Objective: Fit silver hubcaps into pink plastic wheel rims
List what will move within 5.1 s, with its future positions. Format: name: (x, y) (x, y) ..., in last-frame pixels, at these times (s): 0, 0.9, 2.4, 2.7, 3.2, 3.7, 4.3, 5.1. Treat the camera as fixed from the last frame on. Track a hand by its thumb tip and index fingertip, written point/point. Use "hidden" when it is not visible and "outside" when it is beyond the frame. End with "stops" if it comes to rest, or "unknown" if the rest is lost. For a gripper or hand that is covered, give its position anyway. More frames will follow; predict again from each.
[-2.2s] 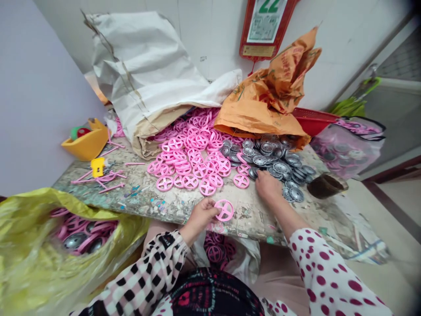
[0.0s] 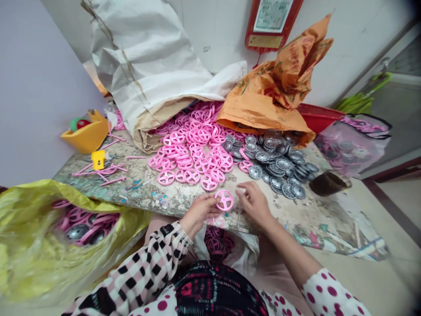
pink plastic wheel rim: (224, 200) (218, 204) (231, 229) (225, 247) hidden hidden hidden hidden
silver hubcap: hidden (220, 202) (230, 234) (225, 248) hidden hidden hidden hidden
pink plastic wheel rim: (209, 182) (209, 182) (209, 182) (209, 182) (211, 183) (216, 194) (230, 209) hidden
silver hubcap: (255, 172) (255, 172) (255, 172) (255, 172) (256, 176) (241, 188) (233, 218) hidden
left hand: (222, 199)/(220, 199) (219, 199)/(217, 197) (229, 225)/(228, 226) (210, 202)/(214, 196) (208, 186)/(207, 173) (219, 194)/(213, 191) (235, 208)/(231, 204) (219, 204)/(218, 200)
right hand: (238, 192)/(235, 187) (224, 200)/(223, 192) (234, 223)/(232, 220) (244, 229)/(240, 221) (253, 181)/(255, 176) (251, 185)/(246, 177) (234, 205)/(232, 200) (224, 194)/(222, 190)

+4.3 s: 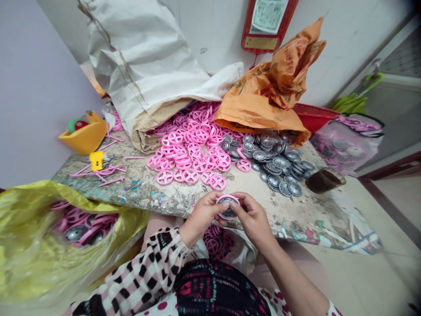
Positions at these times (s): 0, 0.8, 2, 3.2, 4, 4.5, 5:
pink plastic wheel rim: (218, 182) (217, 182) (222, 200) (226, 213) hidden hidden hidden
silver hubcap: hidden hidden (258, 191) (226, 217) hidden hidden hidden
pink plastic wheel rim: (208, 177) (208, 177) (208, 177) (208, 177) (216, 180) (229, 206) (232, 213)
silver hubcap: hidden hidden (250, 197) (250, 197) (254, 191) (230, 208) (232, 215)
left hand: (232, 204)/(228, 202) (217, 202)/(216, 198) (217, 198)/(216, 197) (229, 209)/(224, 208) (213, 187)/(215, 188) (233, 203)/(227, 199) (236, 209)/(228, 205)
right hand: (232, 202)/(229, 197) (221, 192)/(220, 188) (256, 190)/(256, 185) (229, 208)/(229, 206) (255, 195)/(253, 189) (238, 203)/(236, 196) (235, 209)/(234, 206)

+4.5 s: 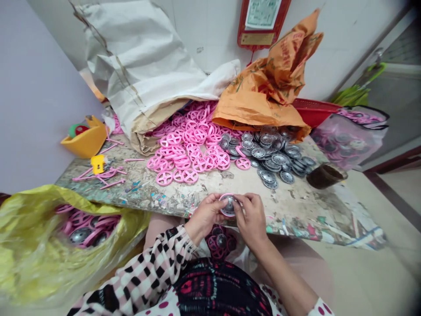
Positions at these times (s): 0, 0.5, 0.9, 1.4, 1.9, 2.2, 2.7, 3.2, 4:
pink plastic wheel rim: (227, 205) (230, 211) (224, 250) hidden hidden hidden hidden hidden hidden
pink plastic wheel rim: (243, 163) (243, 163) (243, 163) (239, 170) (222, 196) (222, 195) (220, 195) (220, 201) (230, 242)
silver hubcap: hidden hidden hidden hidden hidden (263, 173) (251, 178) (223, 200) (230, 244)
left hand: (230, 201)/(225, 198) (233, 207)/(226, 204) (220, 202)/(219, 196) (217, 203)/(219, 198) (223, 204)/(219, 206) (222, 200)/(218, 201) (217, 194)/(214, 194) (223, 197)/(219, 197) (199, 190)/(202, 184)
right hand: (236, 202)/(234, 195) (233, 207)/(232, 204) (242, 198)/(239, 195) (239, 175)/(240, 176) (254, 181)/(253, 179) (252, 186)/(251, 183) (250, 179)/(252, 173) (227, 202)/(225, 188) (243, 222)/(241, 212)

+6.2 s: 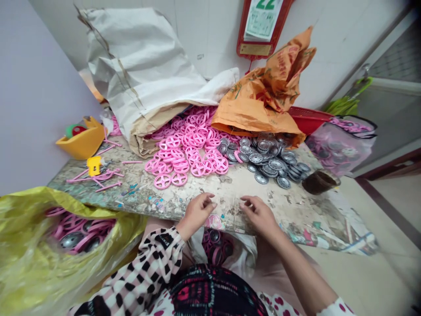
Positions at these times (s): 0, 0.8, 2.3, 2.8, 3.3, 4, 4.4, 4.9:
pink plastic wheel rim: hidden hidden (236, 197) (236, 197) (236, 197) (224, 203) (231, 227) hidden
silver hubcap: hidden hidden hidden (233, 167) (235, 170) (224, 207) (231, 229) hidden
left hand: (213, 205)/(213, 196) (211, 209)/(214, 203) (215, 211)/(217, 205) (214, 211)/(217, 207) (214, 211)/(218, 209) (223, 207)/(224, 201) (229, 221)/(229, 216) (199, 196)/(201, 187)
right hand: (241, 206)/(240, 201) (203, 164)/(208, 155) (228, 159)/(230, 154) (233, 172)/(226, 164) (237, 174)/(233, 167) (228, 204)/(230, 200) (232, 225)/(234, 225) (264, 201)/(264, 194)

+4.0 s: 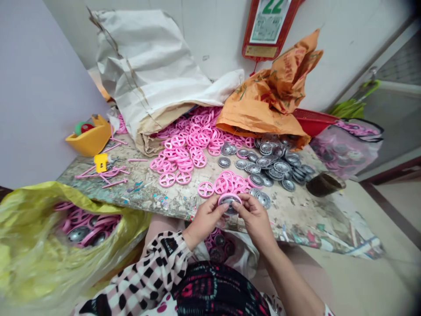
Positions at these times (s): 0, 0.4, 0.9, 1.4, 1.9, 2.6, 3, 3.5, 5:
pink plastic wheel rim: (230, 202) (236, 227) hidden hidden hidden hidden hidden hidden hidden
silver hubcap: (230, 205) (235, 228) hidden hidden hidden hidden hidden hidden hidden
pink plastic wheel rim: (206, 189) (206, 189) (208, 189) (203, 185) (233, 200) (236, 218) (233, 246) hidden hidden
silver hubcap: (262, 199) (262, 199) (265, 200) (268, 199) (252, 200) (236, 221) hidden hidden hidden
silver hubcap: hidden hidden hidden hidden hidden (266, 199) (264, 196) (257, 177) hidden
left hand: (229, 205)/(229, 200) (234, 220)/(234, 215) (204, 195)/(206, 186) (201, 184)/(199, 186) (229, 198)/(226, 199) (239, 214)/(232, 213) (229, 209)/(227, 204) (229, 212)/(228, 206) (227, 202)/(225, 202)
right hand: (233, 203)/(235, 199) (237, 224)/(238, 224) (268, 202)/(268, 195) (273, 198)/(277, 197) (260, 201)/(263, 197) (240, 216)/(240, 209) (260, 197)/(258, 194) (251, 179)/(259, 174) (237, 212)/(231, 209)

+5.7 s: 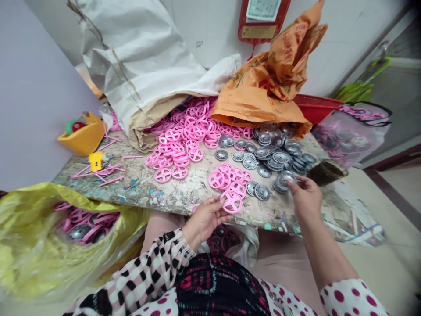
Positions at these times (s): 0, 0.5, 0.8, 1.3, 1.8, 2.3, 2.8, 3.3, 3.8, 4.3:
pink plastic wheel rim: (231, 202) (230, 207) (233, 214) hidden hidden hidden hidden hidden hidden hidden
silver hubcap: (258, 193) (231, 210) (232, 219) hidden hidden hidden hidden hidden hidden hidden
pink plastic wheel rim: (237, 190) (237, 190) (237, 190) (237, 190) (237, 190) (235, 199) (234, 211) hidden hidden hidden
silver hubcap: (262, 191) (262, 191) (262, 191) (261, 192) (245, 190) (235, 202) (233, 213) hidden hidden hidden
pink plastic wheel rim: (216, 180) (216, 180) (216, 180) (216, 180) (216, 180) (216, 180) (216, 180) (214, 179) (212, 181) (225, 199)
silver hubcap: (280, 187) (280, 187) (280, 187) (280, 187) (280, 187) (280, 187) (280, 187) (279, 187) (290, 185) (231, 199)
left hand: (226, 201)/(226, 198) (232, 205)/(227, 202) (235, 212)/(230, 211) (228, 212)/(230, 204) (232, 206)/(230, 197) (234, 203)/(229, 202) (235, 206)/(233, 202) (213, 184)/(211, 175) (216, 181)/(208, 177) (230, 194)/(227, 191)

